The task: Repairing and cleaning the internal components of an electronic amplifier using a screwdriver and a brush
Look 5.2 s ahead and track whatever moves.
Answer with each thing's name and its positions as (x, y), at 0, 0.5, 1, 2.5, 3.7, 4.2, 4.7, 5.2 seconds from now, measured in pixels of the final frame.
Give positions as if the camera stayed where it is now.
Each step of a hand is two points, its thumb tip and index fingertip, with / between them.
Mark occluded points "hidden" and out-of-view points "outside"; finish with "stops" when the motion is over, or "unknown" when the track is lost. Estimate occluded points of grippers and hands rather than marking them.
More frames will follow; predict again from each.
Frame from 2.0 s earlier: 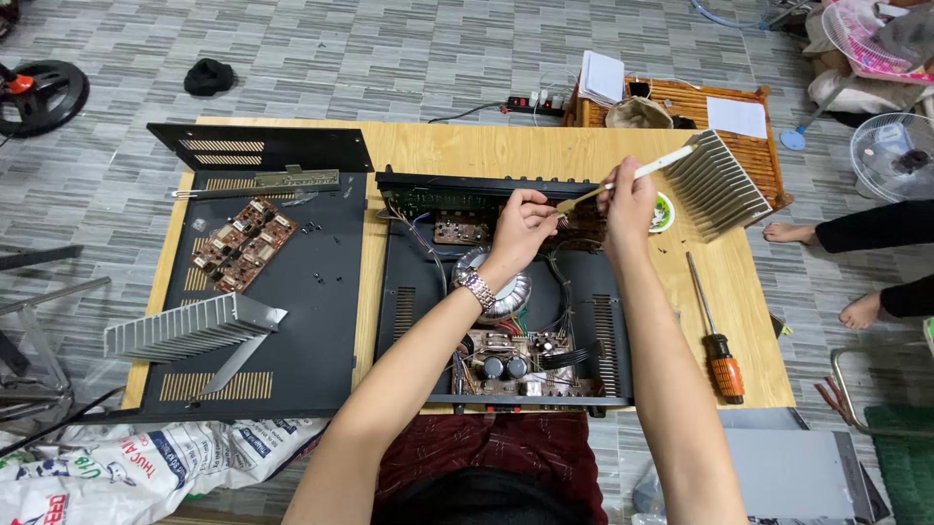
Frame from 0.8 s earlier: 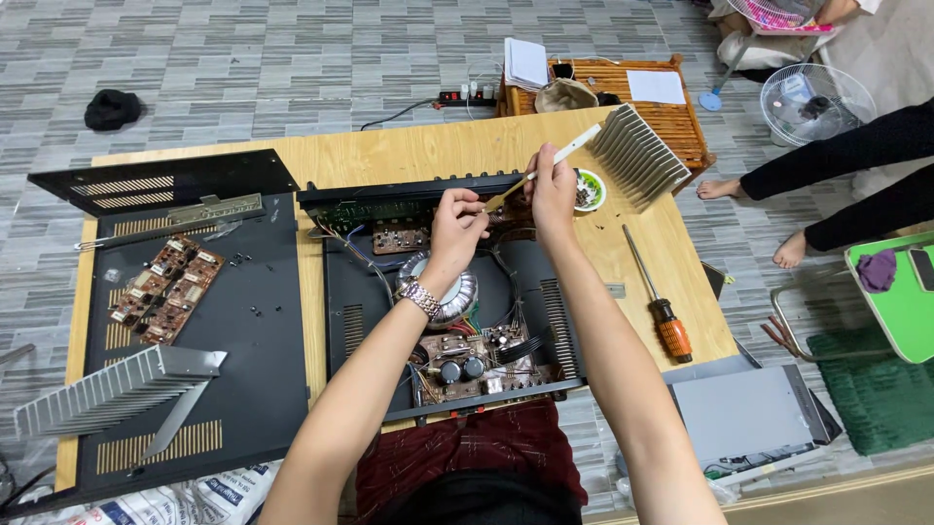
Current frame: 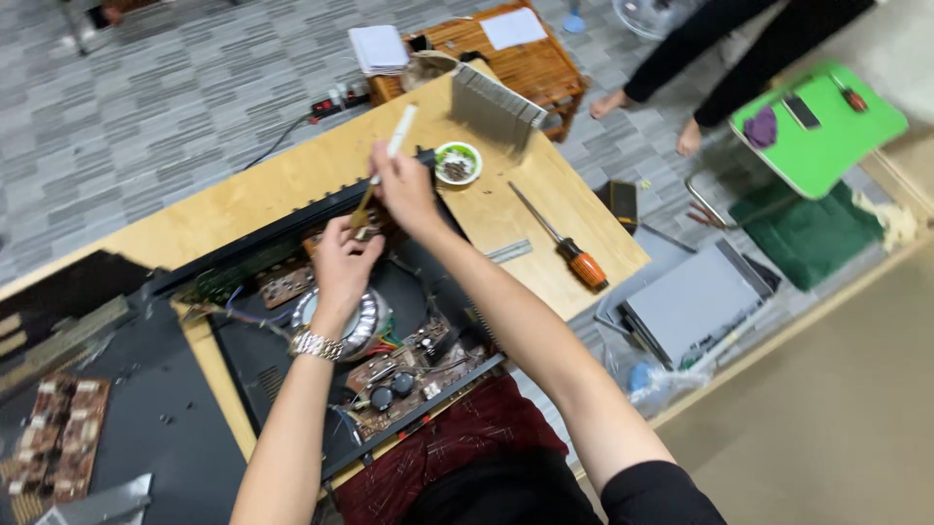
long brush with white handle: (384, 168) (377, 176) (383, 186) (390, 159) hidden hidden (339, 196) (49, 454)
long brown circuit board with wires: (365, 230) (376, 228) (387, 215) (364, 240) (373, 231) (371, 232) (375, 230) (380, 227)
left hand: (381, 237)/(362, 217) (376, 240)/(360, 223) (376, 238)/(363, 230) (363, 237)/(364, 233) (383, 234)/(372, 225) (380, 232)/(370, 223) (328, 274)/(316, 255) (387, 240)/(379, 246)
right hand: (374, 143)/(369, 175) (367, 157)/(363, 188) (372, 173)/(382, 199) (379, 167)/(391, 164) unknown

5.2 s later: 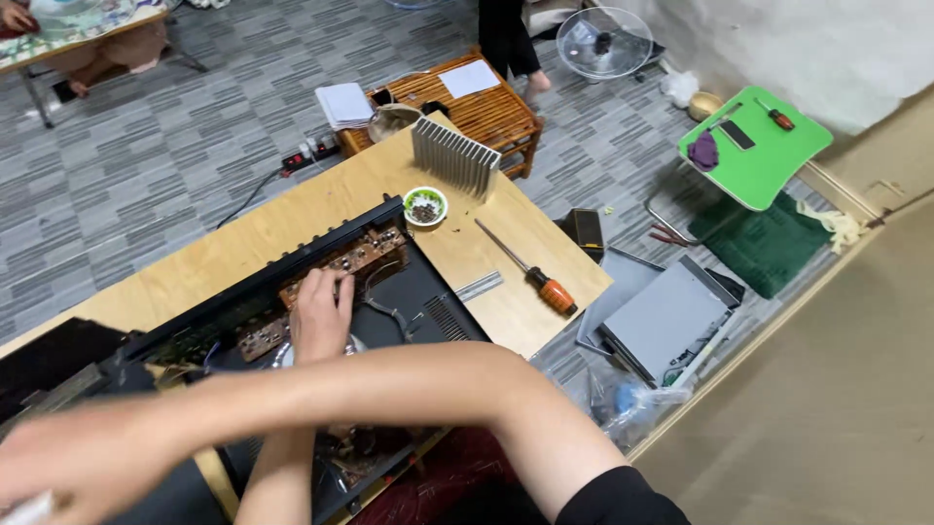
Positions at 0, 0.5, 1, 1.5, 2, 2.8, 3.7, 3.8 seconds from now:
long brush with white handle: (29, 512) (204, 316) (306, 201) (359, 190) (348, 218) (352, 211) stops
long brown circuit board with wires: (344, 267) (339, 268) (326, 272) (332, 269) (329, 274) stops
left hand: (352, 278)/(345, 284) (349, 280)/(340, 286) (340, 270)/(336, 276) (335, 273)/(327, 278) (334, 275)/(325, 277) (340, 272)/(331, 267) (332, 271)/(324, 268) (332, 272)/(324, 268)
right hand: (15, 520)/(2, 508) outside (306, 185)/(288, 201) (346, 165)/(350, 201) (328, 214)/(360, 228) (337, 203)/(366, 231) stops

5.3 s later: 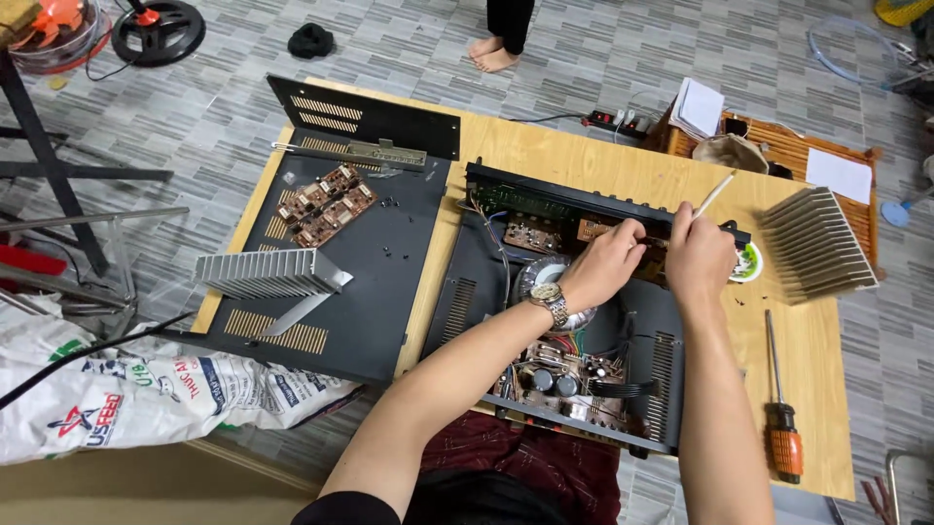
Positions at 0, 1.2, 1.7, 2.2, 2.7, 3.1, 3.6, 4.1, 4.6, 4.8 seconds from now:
right hand: (686, 205)/(683, 243) (691, 202)/(680, 243) (694, 203)/(681, 245) (693, 204)/(691, 245) (692, 203)/(681, 245) (687, 202)/(670, 220) (706, 206)/(685, 222) (697, 201)/(677, 220) (722, 202)/(694, 211) (716, 202)/(688, 215)

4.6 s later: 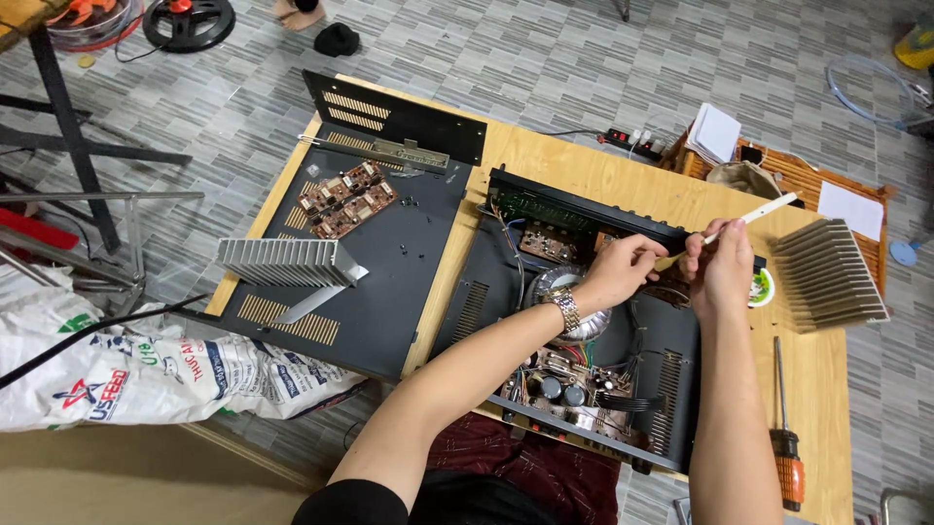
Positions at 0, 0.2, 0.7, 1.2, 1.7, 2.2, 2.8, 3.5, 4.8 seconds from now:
left hand: (652, 255)/(667, 254) (661, 254)/(667, 253) (649, 254)/(652, 246) (658, 263)/(656, 244) (652, 258)/(654, 240) (653, 255)/(651, 238) (652, 256)/(652, 241) (654, 259)/(654, 246) (654, 255)/(657, 246)
right hand: (741, 220)/(712, 228) (734, 220)/(706, 231) (711, 222)/(695, 249) (718, 226)/(697, 247) (742, 224)/(702, 256) (725, 227)/(695, 255) (736, 226)/(700, 255) (743, 227)/(706, 251) (740, 228)/(705, 248)

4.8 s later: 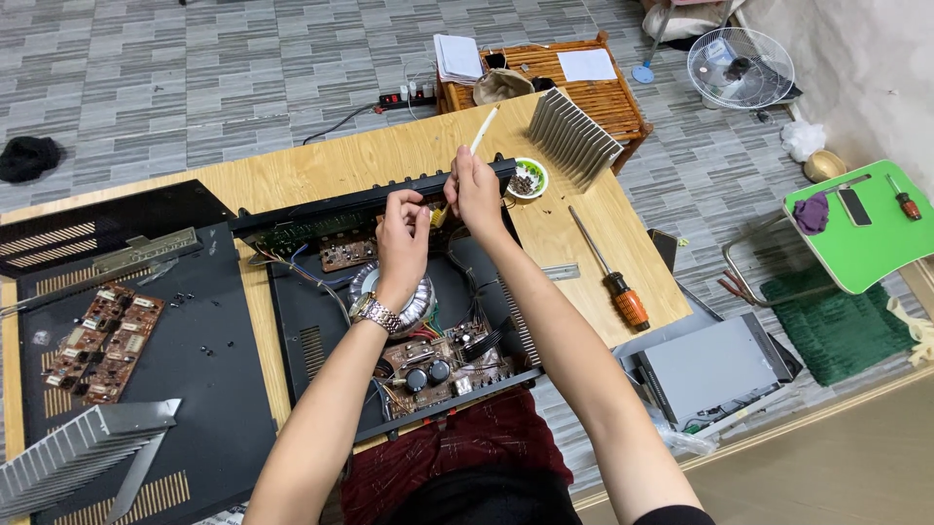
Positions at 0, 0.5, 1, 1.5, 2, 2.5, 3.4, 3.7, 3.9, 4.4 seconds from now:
long brush with white handle: (466, 163) (469, 163) (484, 153) (469, 162) (466, 162) (468, 161) (470, 163) (464, 165) (463, 170) (471, 170)
left hand: (421, 209)/(418, 200) (419, 207)/(421, 203) (433, 215)/(425, 203) (439, 219)/(442, 211) (438, 219)/(441, 213) (436, 218)/(438, 215) (443, 220)/(435, 207) (443, 218)/(435, 207) (441, 216)/(436, 205) (449, 217)/(447, 210)
right hand: (464, 146)/(453, 178) (470, 142)/(460, 173) (488, 136)/(460, 148) (474, 141)/(444, 163) (468, 141)/(438, 166) (471, 142)/(441, 169) (475, 145)/(451, 171) (467, 145)/(445, 174) (457, 150)/(441, 177) (467, 146)/(455, 174)

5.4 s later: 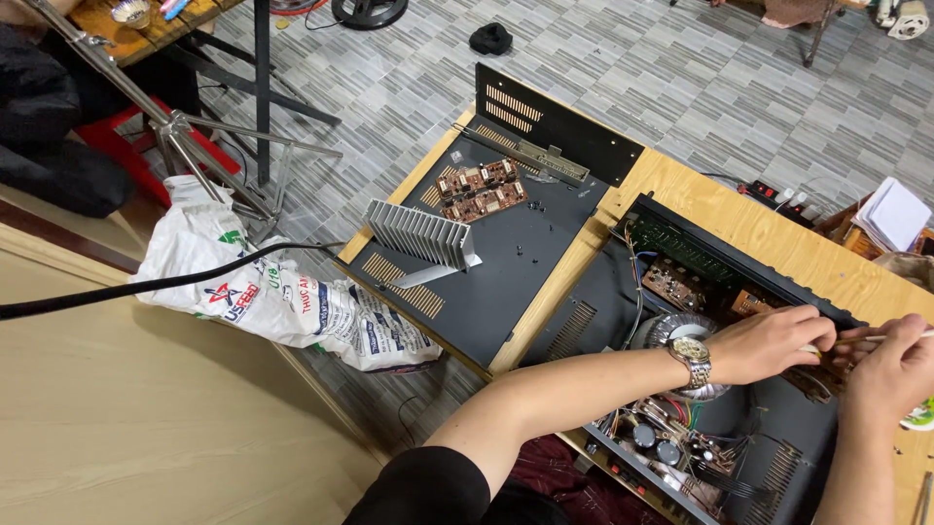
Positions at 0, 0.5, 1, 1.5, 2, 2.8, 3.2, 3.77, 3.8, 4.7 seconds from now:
long brush with white handle: (883, 338) (884, 341) (893, 338) (912, 333) (920, 337) (915, 338) (919, 343) (904, 337) (907, 337) (917, 333)
long brown circuit board with wires: (795, 346) (795, 345) (800, 345) (804, 339) (804, 343) (812, 347) (815, 348) (802, 342) stops

